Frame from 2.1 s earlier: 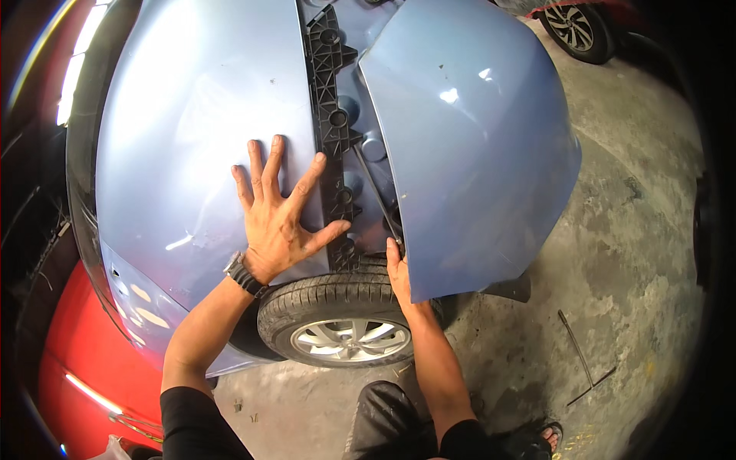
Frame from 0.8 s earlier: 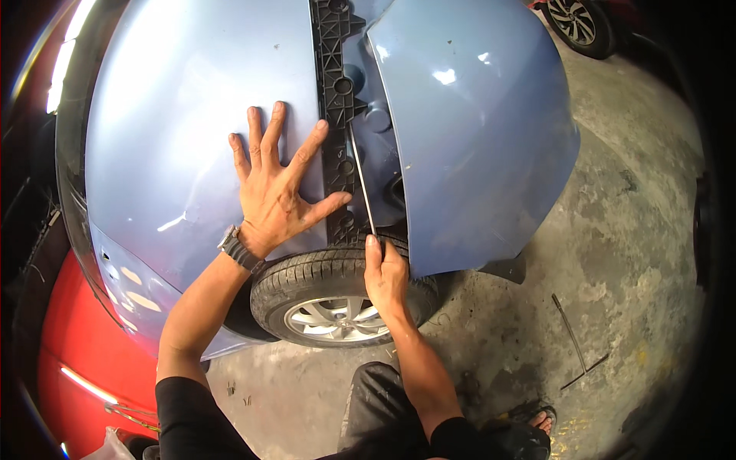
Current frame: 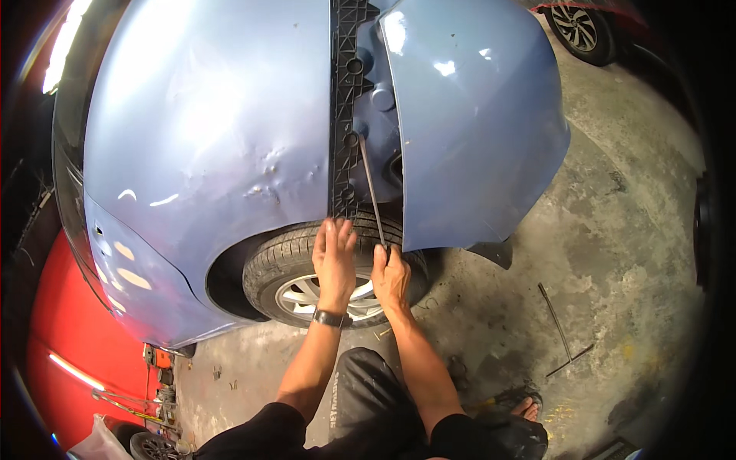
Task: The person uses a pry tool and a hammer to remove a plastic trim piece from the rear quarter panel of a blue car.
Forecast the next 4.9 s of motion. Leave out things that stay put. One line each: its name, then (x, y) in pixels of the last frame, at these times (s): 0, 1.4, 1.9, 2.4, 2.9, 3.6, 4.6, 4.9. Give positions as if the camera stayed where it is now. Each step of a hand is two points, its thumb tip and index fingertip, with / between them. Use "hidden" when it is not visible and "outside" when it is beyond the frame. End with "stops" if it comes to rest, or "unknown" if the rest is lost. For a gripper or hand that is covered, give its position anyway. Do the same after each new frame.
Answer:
long flathead screwdriver: (375, 207) (369, 223) (383, 233) (380, 182) (401, 180) (483, 84) outside outside
left hand: (330, 229)/(332, 224) (336, 222)/(343, 224) (345, 216)/(346, 219) (350, 207)/(339, 212) (355, 207)/(342, 218) (362, 213)/(351, 219) (315, 96)/(293, 72) (357, 4)/outside
right hand: (379, 249)/(390, 246) (373, 244)/(383, 243) (386, 270)/(391, 271) (388, 233)/(395, 241) (399, 246)/(395, 249) (541, 125)/(562, 115) outside outside

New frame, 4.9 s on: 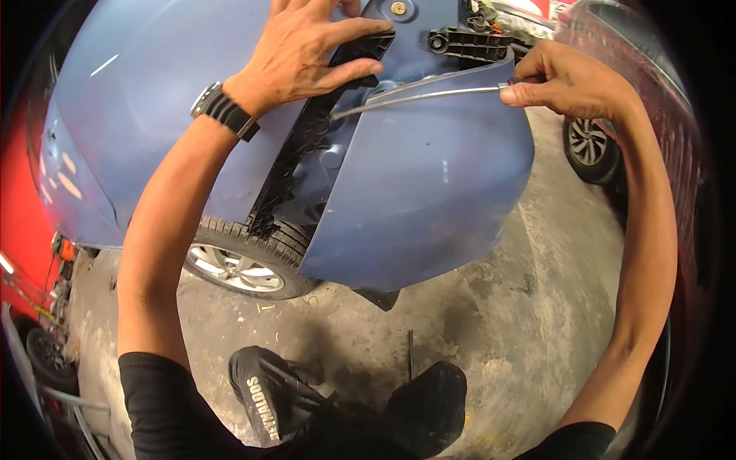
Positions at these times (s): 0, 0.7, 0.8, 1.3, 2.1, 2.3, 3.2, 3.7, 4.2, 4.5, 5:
black plastic trim bracket: (308, 132) (305, 127) (305, 126) (305, 127) (307, 127) (307, 127) (308, 122) (309, 123) (315, 132) (309, 140) (268, 174)
long flathead screwdriver: (443, 93) (439, 100) (433, 100) (428, 115) (434, 144) (429, 148) (426, 118) (416, 130) (391, 140) (422, 198) (414, 340)
left hand: (369, 61)/(361, 27) (359, 73)/(336, 35) (365, 74)/(336, 37) (369, 73)/(340, 39) (367, 65)/(342, 32) (367, 62)/(343, 31) (368, 64)/(344, 32) (366, 62)/(341, 32) (371, 62)/(344, 31) (354, 70)/(333, 39) (267, 87)/(262, 83)
right hand: (503, 100)/(546, 106) (495, 100)/(534, 107) (495, 102)/(534, 106) (492, 123)/(533, 125) (493, 159)/(524, 180) (486, 166)/(515, 189) (483, 124)/(516, 121) (473, 135)/(514, 154) (416, 145)/(454, 132) (457, 221)/(494, 221) (409, 371)/(407, 387)

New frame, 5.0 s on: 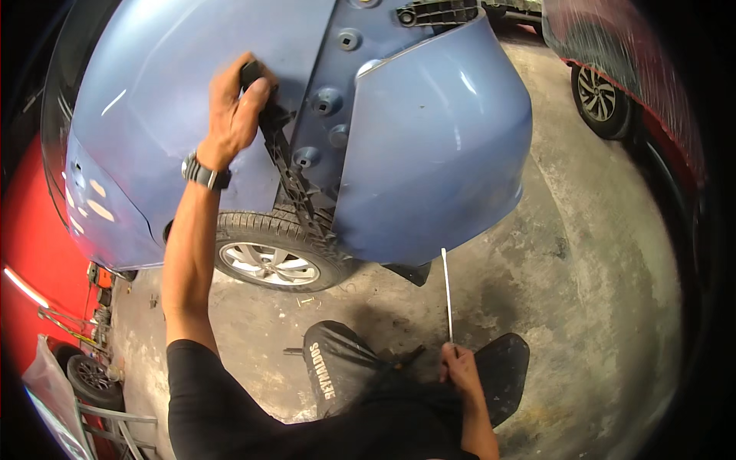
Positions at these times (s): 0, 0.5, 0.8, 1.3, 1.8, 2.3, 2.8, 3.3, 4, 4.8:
black plastic trim bracket: (283, 159) (284, 311) (293, 324) (314, 321) (304, 330) (262, 326) (234, 346) (236, 352) (254, 342) (259, 352)
long flathead screwdriver: (449, 310) (348, 285) (252, 335) (278, 303) (279, 303) (375, 341) (364, 309) stops
left hand: (267, 83)/(264, 82) (206, 232)/(230, 239) (217, 254)/(236, 259) (279, 316)/(316, 298) (296, 340)/(306, 317) (271, 335)/(267, 316) (274, 346)/(247, 324) (268, 343)/(243, 321) (283, 350)/(263, 321) (273, 365)/(252, 334)
right hand: (446, 342)/(446, 359) (398, 320)/(399, 323) (343, 366)/(355, 363) (338, 344)/(349, 341) (339, 334)/(347, 336) (413, 346)/(423, 345) (434, 349)/(438, 346) (377, 313)/(372, 307) (350, 338)/(341, 324) (345, 340)/(335, 331)

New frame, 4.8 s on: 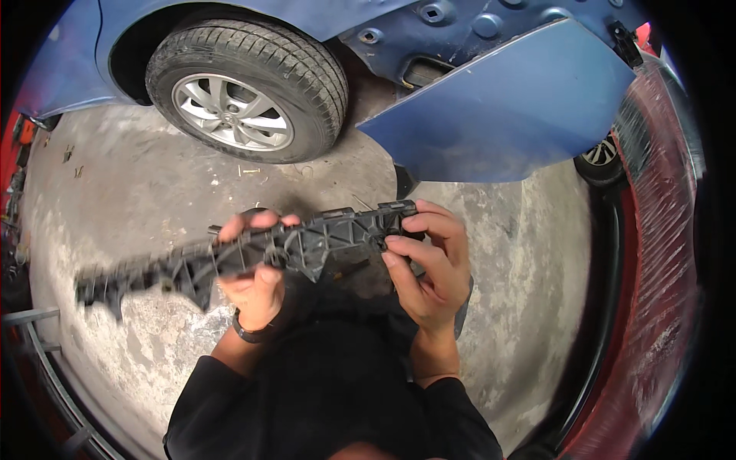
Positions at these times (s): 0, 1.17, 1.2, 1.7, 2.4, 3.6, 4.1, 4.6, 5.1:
black plastic trim bracket: (247, 253) (227, 224) (223, 227) (237, 213) (236, 215) (259, 212) (261, 239) (262, 271) (251, 230)
left hand: (270, 278)/(232, 217) (270, 249)/(247, 198) (273, 258)/(247, 198) (250, 233)/(261, 188) (260, 233)/(267, 200) (249, 217)/(263, 181) (255, 254)/(248, 208) (265, 298)/(245, 252) (269, 232)/(265, 195)
right hand: (387, 255)/(393, 242) (388, 256)/(384, 235) (387, 254)/(383, 233) (387, 248)/(388, 236) (390, 231)/(389, 225) (373, 247)/(381, 226) (375, 239)/(403, 212) (377, 236)/(401, 215) (381, 227)/(394, 207)

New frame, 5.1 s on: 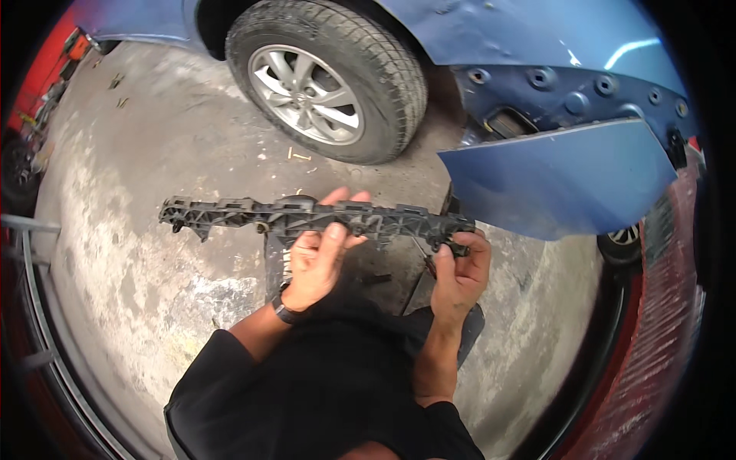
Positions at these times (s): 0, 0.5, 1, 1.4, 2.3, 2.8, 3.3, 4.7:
black plastic trim bracket: (316, 217) (304, 214) (319, 194) (341, 197) (355, 211) (336, 191) (467, 272) (424, 234)
left hand: (338, 226)/(338, 188) (362, 226)/(362, 189) (369, 226)/(368, 204) (341, 202)/(342, 194) (322, 201)/(323, 215) (351, 223)/(340, 228) (418, 224)/(415, 221) (441, 50)/(434, 60)
right hand: (437, 251)/(456, 237) (442, 243)/(451, 233) (428, 250)/(429, 240) (421, 257)/(423, 238) (417, 252)/(409, 258) (404, 257)/(432, 236) (412, 273)/(411, 279) (406, 228)/(403, 228)

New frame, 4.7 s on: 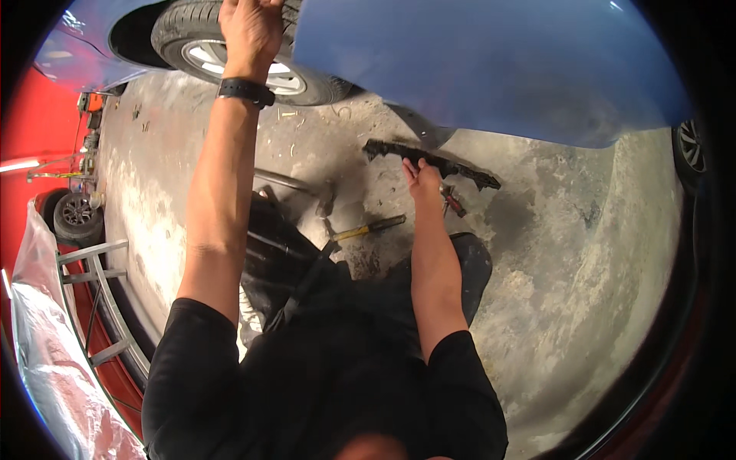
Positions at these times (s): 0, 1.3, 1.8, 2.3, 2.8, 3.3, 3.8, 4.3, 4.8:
black plastic trim bracket: (432, 162) (416, 148) stops
hammer with yellow and black handle: (361, 230) (343, 235) (315, 185) (282, 172) (268, 170) (275, 71) (233, 92) (260, 76) (275, 100)
left hand: outside outside outside outside (274, 107)/(301, 93) (232, 116)/(260, 105) (235, 113)/(262, 108) (243, 109)/(265, 107) (257, 135)/(277, 127)
right hand: (421, 159)/(419, 159) (356, 236)/(359, 251) (338, 190)/(326, 199) (305, 176)/(299, 174) (297, 176)/(311, 164) (291, 71)/(316, 67) (259, 85)/(286, 75) (279, 75)/(304, 65) (292, 102)/(315, 88)

